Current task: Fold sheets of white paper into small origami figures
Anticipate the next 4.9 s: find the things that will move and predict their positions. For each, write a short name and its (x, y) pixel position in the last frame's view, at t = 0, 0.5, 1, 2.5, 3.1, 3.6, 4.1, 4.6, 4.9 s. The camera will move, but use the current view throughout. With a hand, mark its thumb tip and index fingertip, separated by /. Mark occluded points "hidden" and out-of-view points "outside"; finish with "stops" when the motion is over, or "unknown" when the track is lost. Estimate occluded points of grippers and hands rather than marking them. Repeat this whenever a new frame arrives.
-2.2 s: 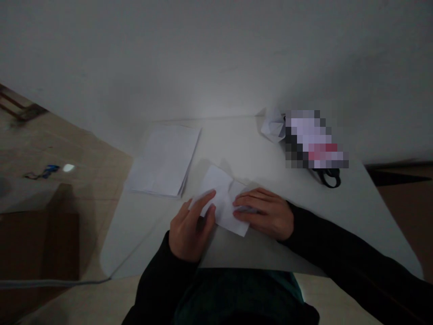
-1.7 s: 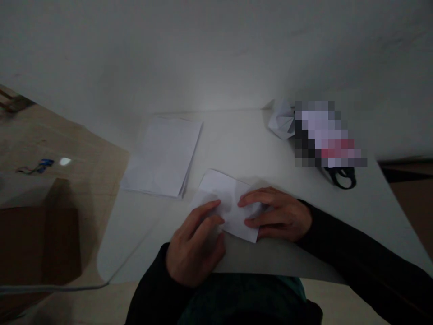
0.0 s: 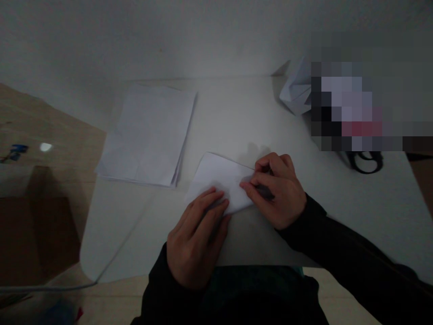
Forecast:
left hand: (225, 220)/(232, 205) (220, 213)/(233, 201) (224, 209)/(233, 201) (223, 216)/(232, 205) (222, 213)/(232, 205) (222, 220)/(237, 212) (230, 216)/(235, 215) (227, 217)/(233, 216) (222, 218)/(231, 217)
right hand: (245, 182)/(251, 193) (244, 182)/(253, 193) (241, 182)/(252, 193) (243, 180)/(252, 191) (244, 181)/(252, 192) (242, 180)/(252, 192) (243, 180)/(251, 190) (240, 238)/(233, 226) (241, 233)/(233, 219)

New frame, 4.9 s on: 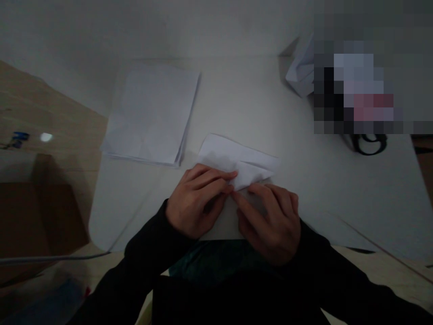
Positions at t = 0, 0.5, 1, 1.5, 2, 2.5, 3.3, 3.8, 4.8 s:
folded white origami paper: (233, 165) (233, 167) (233, 168) (232, 169) (224, 184) (228, 183) (230, 179) stops
left hand: (224, 195)/(233, 194) (217, 204)/(233, 196) (219, 207)/(229, 204) (217, 207)/(228, 209) (186, 225)/(212, 209) (200, 211)/(219, 207) (229, 194)/(220, 183) (226, 184)/(215, 173) (216, 188)/(214, 181)
right hand: (242, 208)/(234, 195) (271, 195)/(262, 178) (254, 198)/(248, 185) (240, 211)/(229, 204) (254, 195)/(238, 197) (249, 199)/(239, 200) (242, 204)/(238, 204) stops

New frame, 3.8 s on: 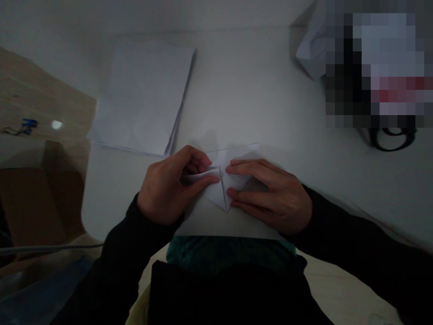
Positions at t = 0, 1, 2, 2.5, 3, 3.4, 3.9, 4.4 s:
left hand: (219, 179)/(208, 167) (207, 183)/(206, 175) (216, 174)/(204, 162) (215, 173)/(205, 167) (218, 172)/(206, 168) (218, 171)/(206, 167) (217, 170)/(210, 166) (215, 232)/(227, 222)
right hand: (235, 200)/(232, 201) (235, 201)/(230, 199) (237, 199)/(234, 201) (237, 198)/(234, 201) (238, 196)/(234, 201) (239, 198)/(231, 200) (238, 199)/(220, 191) (237, 199)/(220, 193)

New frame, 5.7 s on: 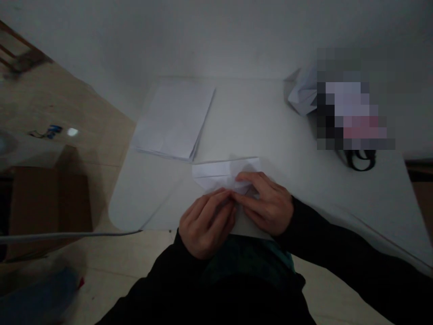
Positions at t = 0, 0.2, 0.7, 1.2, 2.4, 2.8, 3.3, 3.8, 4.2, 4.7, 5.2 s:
folded white origami paper: (227, 175) (226, 178) (225, 175) (227, 178) (235, 178) (238, 174) (242, 172) (243, 176) (241, 165) stops
left hand: (230, 212)/(234, 206) (214, 199)/(216, 194) (234, 206)/(234, 207) (216, 191)/(215, 190) (229, 186)/(231, 164) (235, 179)/(231, 156) (239, 178)/(234, 156) (235, 182)/(244, 170) (244, 192)/(247, 173) (246, 190)/(245, 171) (244, 189)/(245, 168)
right hand: (243, 199)/(229, 195) (247, 199)/(226, 193) (243, 200)/(228, 195) (244, 199)/(225, 193) (249, 190)/(233, 193) (255, 183)/(240, 185) (247, 181)/(253, 149) (251, 176)/(249, 173) (250, 180)/(244, 178) (249, 183)/(241, 179) (247, 184)/(239, 178)

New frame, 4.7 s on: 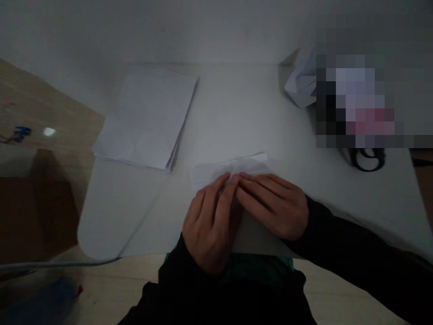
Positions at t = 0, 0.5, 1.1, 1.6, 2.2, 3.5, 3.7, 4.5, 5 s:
folded white origami paper: (231, 173) (231, 171) (232, 182) (229, 175) (237, 181) (242, 200) (237, 193) (243, 183) (242, 185)
left hand: (241, 203)/(239, 182) (239, 202)/(238, 179) (224, 208)/(210, 184) (266, 216)/(250, 182) (231, 194)/(208, 167) (211, 215)/(224, 216) (212, 206)/(229, 199) (227, 198)/(228, 202) (225, 189)/(221, 187)
right hand: (244, 197)/(234, 191) (242, 198)/(232, 190) (262, 188)/(253, 182) (257, 194)/(251, 177) (251, 192)/(261, 153) (278, 202)/(266, 202) (266, 204)/(255, 199) (272, 194)/(274, 196) (266, 189)/(279, 192)

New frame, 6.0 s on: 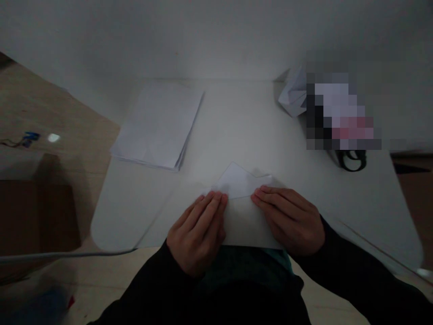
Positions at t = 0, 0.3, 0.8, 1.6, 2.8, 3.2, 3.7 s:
folded white origami paper: (237, 184) (234, 185) (240, 182) (250, 181) (234, 185) (233, 175) (227, 171)
left hand: (220, 218)/(230, 201) (199, 215)/(209, 205) (242, 192)/(223, 156) (239, 191)/(236, 188) (244, 204)/(236, 182) (246, 203)/(240, 193) (240, 198)/(230, 196)
right hand: (264, 206)/(252, 200) (276, 203)/(264, 197) (277, 203)/(265, 198) (280, 199)/(282, 184) (270, 212)/(258, 209) (263, 202)/(258, 200) (260, 198)/(267, 198)

